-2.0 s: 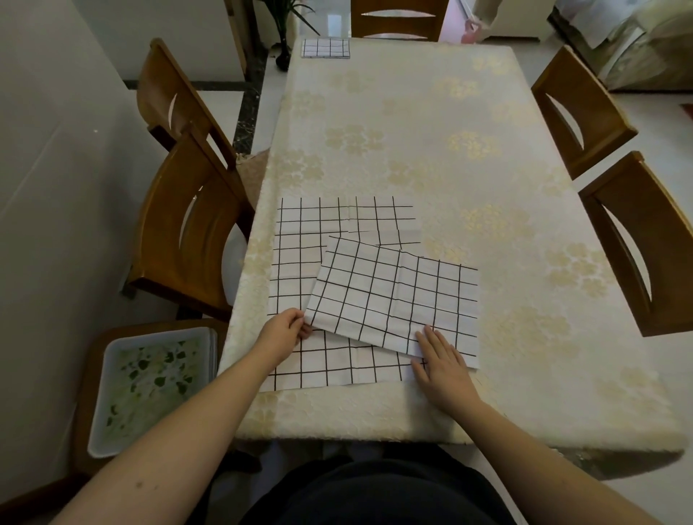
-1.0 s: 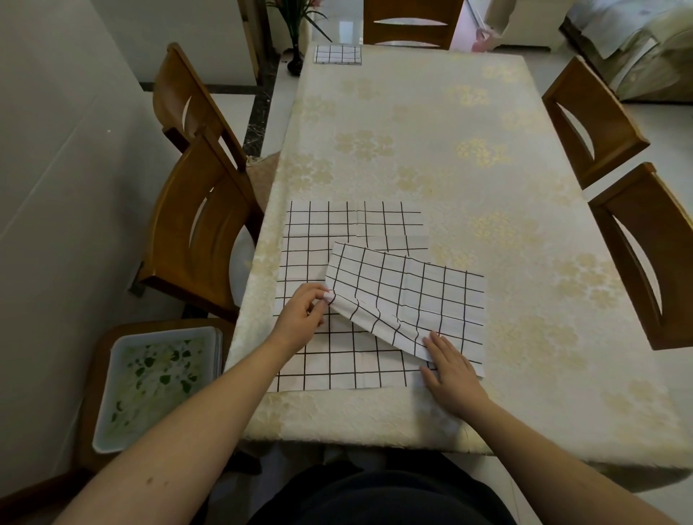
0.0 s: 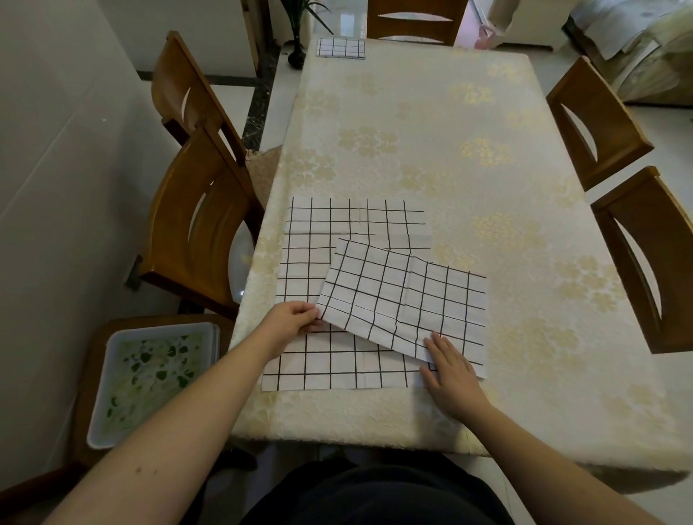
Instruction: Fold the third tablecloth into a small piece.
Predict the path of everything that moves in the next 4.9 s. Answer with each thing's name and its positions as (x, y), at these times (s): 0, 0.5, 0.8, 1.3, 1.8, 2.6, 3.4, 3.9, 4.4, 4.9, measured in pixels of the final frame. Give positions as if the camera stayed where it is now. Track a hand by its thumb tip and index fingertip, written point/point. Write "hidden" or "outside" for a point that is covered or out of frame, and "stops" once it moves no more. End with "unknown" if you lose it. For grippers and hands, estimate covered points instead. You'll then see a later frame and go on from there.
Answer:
white grid-patterned cloth: (404, 304) (403, 303) (410, 299) (410, 302) (414, 299) (415, 300) (417, 301) (421, 299) (455, 302) (461, 310)
left hand: (317, 312)/(322, 312) (317, 319)/(314, 318) (304, 318)/(311, 319) (320, 321)/(316, 317) (374, 315)/(380, 305) (354, 295)/(341, 275) (335, 292)/(332, 294) (361, 285)/(359, 275) (447, 307)/(450, 288) (426, 310)/(426, 299)
right hand: (422, 363)/(428, 335) (431, 363)/(434, 334) (435, 353)/(441, 330) (418, 368)/(419, 336) (433, 346)/(432, 318) (449, 320)/(454, 295) (429, 336)/(424, 320) (429, 334)/(420, 318) (482, 307)/(464, 302) (501, 315)/(503, 307)

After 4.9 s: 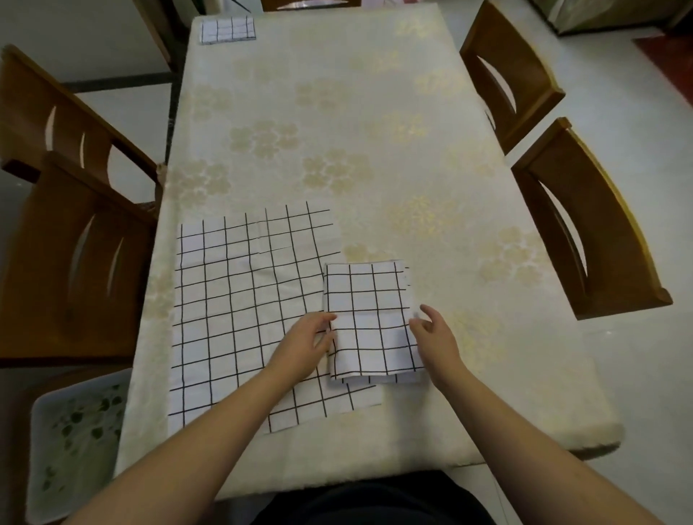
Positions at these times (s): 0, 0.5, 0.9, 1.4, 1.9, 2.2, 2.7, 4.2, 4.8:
white grid-patterned cloth: (372, 320) (368, 316) (369, 317) (359, 336) (363, 351) (376, 365) (367, 352) (366, 348) (396, 350)
left hand: (333, 330)/(334, 315) (342, 335)/(324, 308) (338, 318)/(325, 314) (342, 312)/(340, 291) (335, 332)/(325, 333) (326, 323)/(318, 332) (318, 305)/(321, 306) (335, 329)/(330, 321) (394, 321)/(390, 319)
right hand: (414, 318)/(420, 306) (381, 325)/(380, 301) (378, 335)/(373, 315) (358, 305)/(356, 271) (371, 309)/(378, 307) (401, 320)/(405, 319) (374, 342)/(375, 311) (414, 379)/(417, 341) (462, 360)/(463, 332)

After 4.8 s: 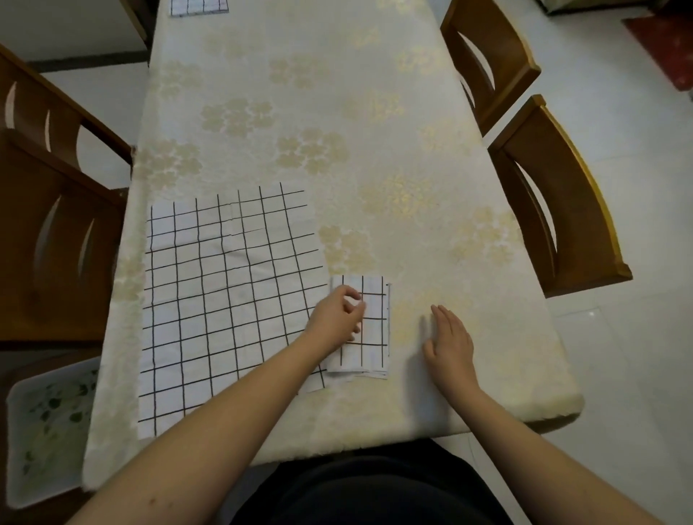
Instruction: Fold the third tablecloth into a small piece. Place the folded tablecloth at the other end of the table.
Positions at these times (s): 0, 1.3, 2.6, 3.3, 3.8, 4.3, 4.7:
white grid-patterned cloth: (365, 328) (387, 315) (396, 395) (533, 489) outside outside outside
left hand: (363, 300)/(359, 298) (374, 298)/(370, 290) (352, 397)/(339, 363) (471, 429)/(475, 434) outside outside outside
right hand: (431, 337)/(434, 310) (400, 275)/(402, 283) (448, 385)/(443, 378) (609, 519)/(604, 498) outside outside outside

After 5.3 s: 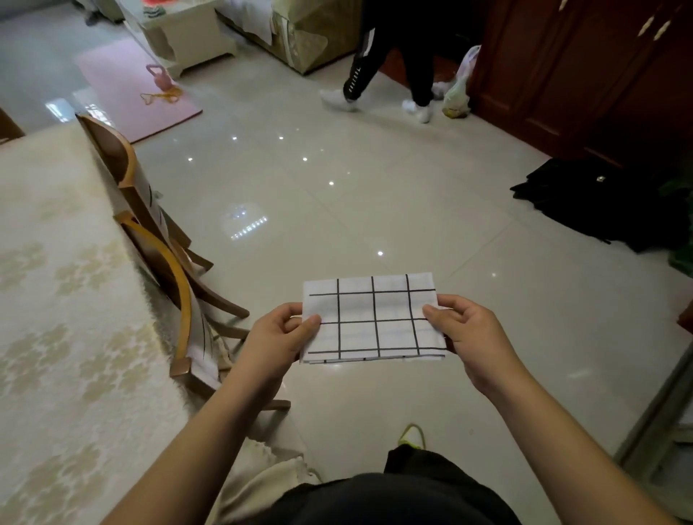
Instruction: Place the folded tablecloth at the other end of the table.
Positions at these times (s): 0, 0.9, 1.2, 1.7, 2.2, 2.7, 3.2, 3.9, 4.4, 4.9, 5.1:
white grid-patterned cloth: (371, 318) (261, 210) (237, 183) (229, 134) (195, 98) (141, 79) (127, 59) (89, 30) (34, 33) outside outside
left hand: (318, 320)/(321, 315) (212, 225)/(219, 226) (187, 193)/(195, 194) (186, 133)/(192, 138) (158, 107)/(164, 105) (104, 86)/(112, 87) (93, 62)/(99, 65) (62, 41)/(66, 40) (10, 48)/(11, 45) outside outside
right hand: (421, 306)/(426, 296) (297, 182)/(292, 186) (274, 161)/(270, 165) (259, 118)/(258, 124) (219, 80)/(217, 84) (164, 63)/(163, 67) (148, 48)/(145, 49) (103, 17)/(100, 18) (46, 19)/(43, 18) (6, 14)/(3, 13) outside

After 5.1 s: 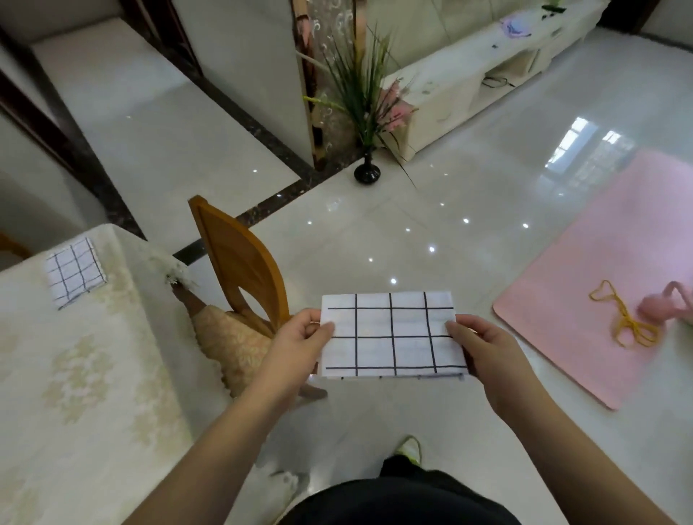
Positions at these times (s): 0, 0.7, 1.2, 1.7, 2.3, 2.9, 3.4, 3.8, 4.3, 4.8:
white grid-patterned cloth: (390, 336) (344, 184) (301, 115) (257, 49) (145, 55) (55, 111) (17, 153) (42, 210) (54, 254) (59, 259)
left hand: (332, 319)/(339, 316) (296, 187)/(298, 183) (267, 123)/(259, 114) (230, 66)/(221, 58) (115, 72)/(101, 67) (44, 147)/(25, 141) (24, 190)/(13, 196) (57, 245)/(53, 257) (71, 285)/(65, 301) (72, 282)/(60, 310)
right hand: (447, 326)/(440, 324) (388, 171)/(380, 164) (335, 99)/(330, 97) (286, 37)/(277, 29) (170, 44)/(157, 39) (76, 101)/(61, 101) (31, 155)/(18, 159) (57, 210)/(49, 215) (65, 244)/(59, 247) (60, 248)/(51, 255)

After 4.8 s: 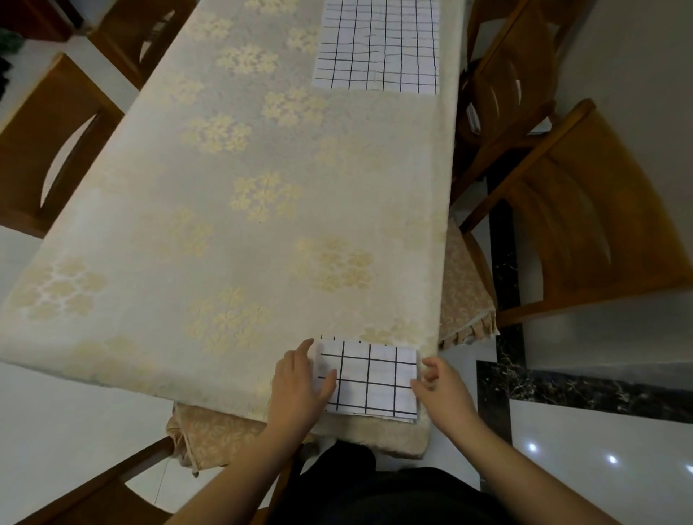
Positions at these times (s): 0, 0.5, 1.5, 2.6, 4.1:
white grid-patterned cloth: (367, 380) (363, 371) (365, 372) (391, 454) hidden
left hand: (332, 371)/(310, 341) (354, 381)/(353, 344) (345, 375)/(341, 333) outside outside
right hand: (412, 381)/(420, 362) (368, 375)/(379, 344) (373, 377)/(388, 336) outside/(267, 489) outside

